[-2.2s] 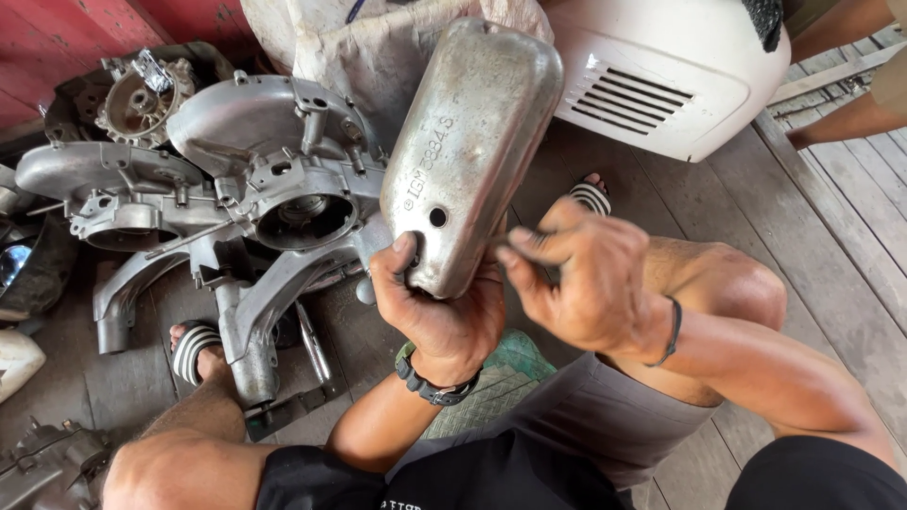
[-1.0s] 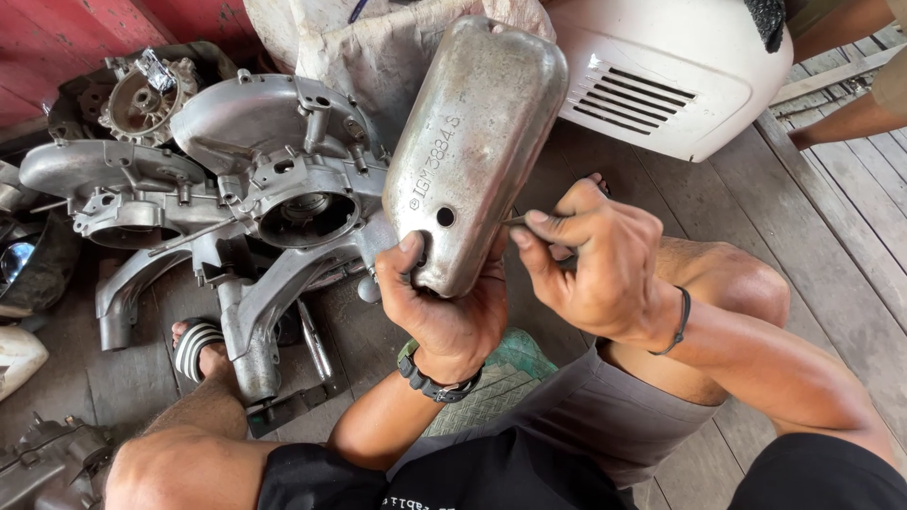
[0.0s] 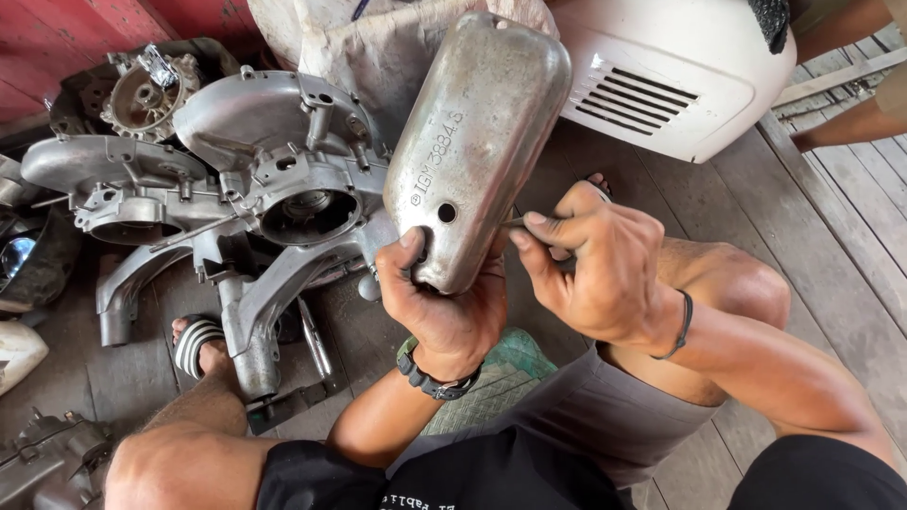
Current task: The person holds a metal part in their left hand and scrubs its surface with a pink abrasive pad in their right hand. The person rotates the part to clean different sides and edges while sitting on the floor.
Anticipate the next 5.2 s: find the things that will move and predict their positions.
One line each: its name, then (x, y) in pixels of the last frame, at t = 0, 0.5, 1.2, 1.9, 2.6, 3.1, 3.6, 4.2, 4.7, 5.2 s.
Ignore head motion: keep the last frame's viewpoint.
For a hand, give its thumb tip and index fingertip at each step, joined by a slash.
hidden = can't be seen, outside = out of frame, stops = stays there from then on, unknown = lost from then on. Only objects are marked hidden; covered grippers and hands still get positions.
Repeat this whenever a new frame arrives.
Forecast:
stamped silver metal cover: (478, 150) (479, 152) (478, 145) (456, 156) (411, 182) (397, 198) (417, 206) (403, 266) (392, 314) (405, 316)
small dark abrasive pad: (517, 222) (524, 217) (515, 221) (500, 214) (460, 244) (453, 252) (474, 280) (467, 329) (464, 374) (482, 372)
left hand: (407, 236)/(445, 193) (409, 237)/(445, 188) (406, 232)/(443, 185) (380, 241)/(424, 190) (332, 279)/(379, 209) (321, 298)/(371, 225) (341, 307)/(383, 246) (340, 372)/(370, 297) (337, 428)/(367, 347) (344, 439)/(374, 342)
right hand: (512, 221)/(549, 225) (520, 216)/(556, 215) (508, 225)/(548, 220) (496, 213)/(533, 209) (456, 240)/(492, 238) (449, 253)/(483, 244) (470, 277)/(507, 277) (467, 330)/(505, 327) (462, 370)/(500, 371) (480, 373)/(523, 367)

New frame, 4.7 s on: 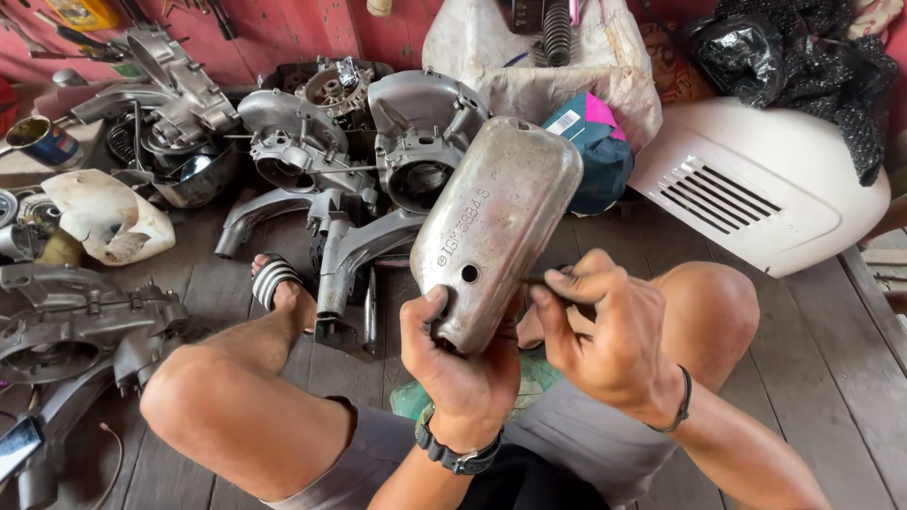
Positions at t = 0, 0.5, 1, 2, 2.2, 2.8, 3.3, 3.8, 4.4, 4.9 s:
stamped silver metal cover: (496, 234) (505, 238) (498, 202) (455, 124) (444, 125) (429, 163) (440, 147) (437, 148) (431, 141) (432, 141)
small dark abrasive pad: (539, 280) (553, 281) (541, 233) (493, 160) (475, 156) (461, 164) (461, 170) stops
left hand: (431, 295)/(466, 257) (435, 300)/(471, 257) (428, 261)/(461, 224) (390, 193)/(435, 154) (379, 187)/(422, 150) (376, 206)/(406, 177) (383, 193)/(416, 167) (385, 203)/(412, 174) (382, 203)/(403, 168) (386, 200)/(407, 165)
right hand: (536, 282)/(567, 281) (549, 287)/(586, 280) (538, 238)/(574, 232) (500, 164)/(521, 146) (491, 163)/(497, 138) (465, 179)/(475, 164) (471, 176)/(481, 161) (478, 181)/(487, 160) (469, 187)/(478, 166) (466, 178)/(474, 148)

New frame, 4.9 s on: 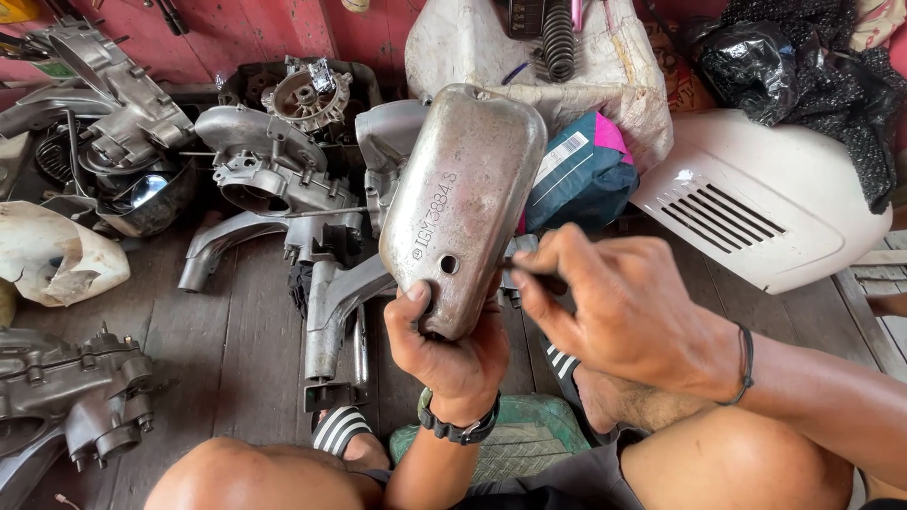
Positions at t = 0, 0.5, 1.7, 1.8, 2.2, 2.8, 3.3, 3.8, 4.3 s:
small dark abrasive pad: (510, 265) (517, 245) (504, 261) (506, 257) (505, 249) (508, 237) stops
right hand: (520, 270)/(538, 242) (527, 267)/(539, 232) (522, 281)/(524, 266) (522, 271)/(523, 254) (515, 263)/(529, 255) (516, 246)/(528, 244) stops

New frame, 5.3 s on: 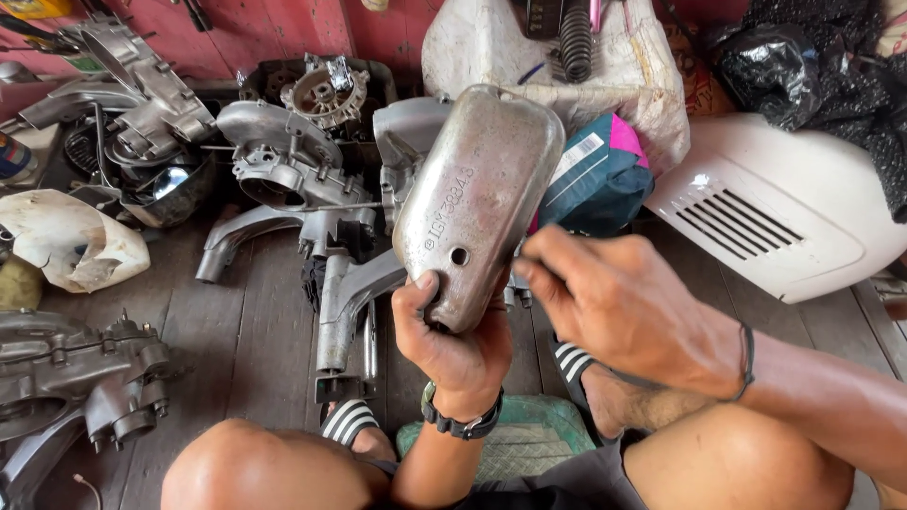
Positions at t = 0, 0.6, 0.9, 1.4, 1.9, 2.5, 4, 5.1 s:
small dark abrasive pad: (517, 255) (503, 276) (507, 265) (504, 276) (510, 271) (503, 281) (507, 278) (515, 278)
left hand: (420, 280)/(439, 240) (413, 285)/(441, 237) (414, 286)/(439, 240) (412, 288)/(442, 246) (414, 291)/(440, 241) (408, 293)/(438, 242) stops
right hand: (524, 271)/(534, 266) (513, 291)/(517, 280) (514, 283)/(529, 277) (516, 291)/(519, 281) (521, 288)/(530, 278) (516, 298)/(518, 289) (519, 290)/(525, 283) (518, 293)/(538, 286)

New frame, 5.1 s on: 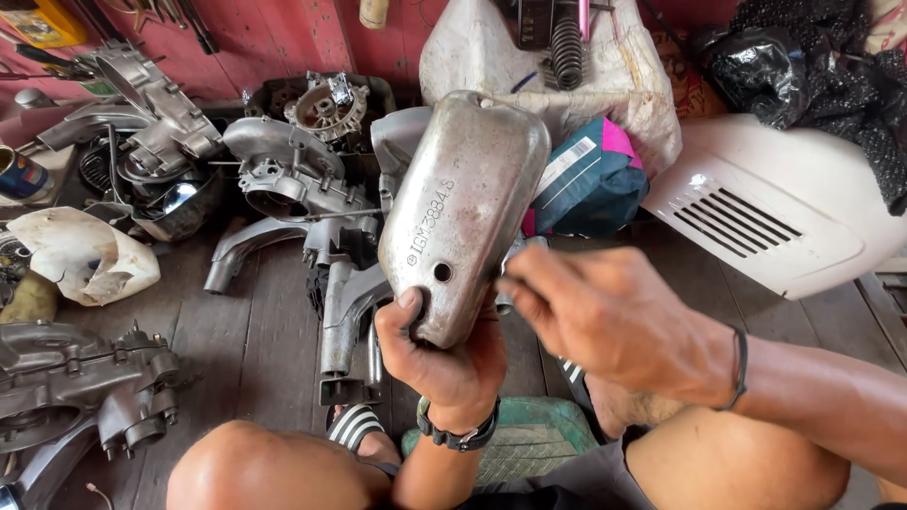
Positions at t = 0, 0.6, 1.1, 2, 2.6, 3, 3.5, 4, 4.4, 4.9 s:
small dark abrasive pad: (502, 275) (504, 275) (517, 249) (514, 257) (519, 256) (500, 282) (505, 277) (513, 250) (490, 294) (515, 250)
right hand: (506, 289)/(523, 281) (512, 285)/(524, 277) (527, 261)/(537, 261) (521, 272)/(532, 261) (523, 270)/(540, 265) (512, 297)/(512, 286) (512, 290)/(523, 283) (517, 270)/(531, 262) (503, 307)/(504, 297) (522, 266)/(536, 264)

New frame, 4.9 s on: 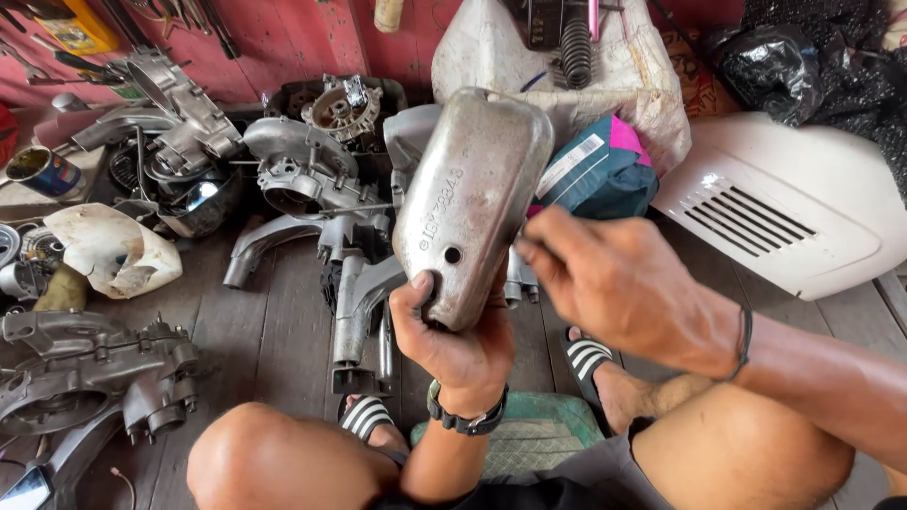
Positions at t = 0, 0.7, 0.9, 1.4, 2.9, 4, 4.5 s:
small dark abrasive pad: (520, 237) (506, 277) (527, 234) (502, 280) (508, 264) stops
right hand: (526, 253)/(539, 249) (517, 292)/(526, 282) (534, 250)/(542, 241) (517, 292)/(515, 278) (517, 282)/(530, 271) stops

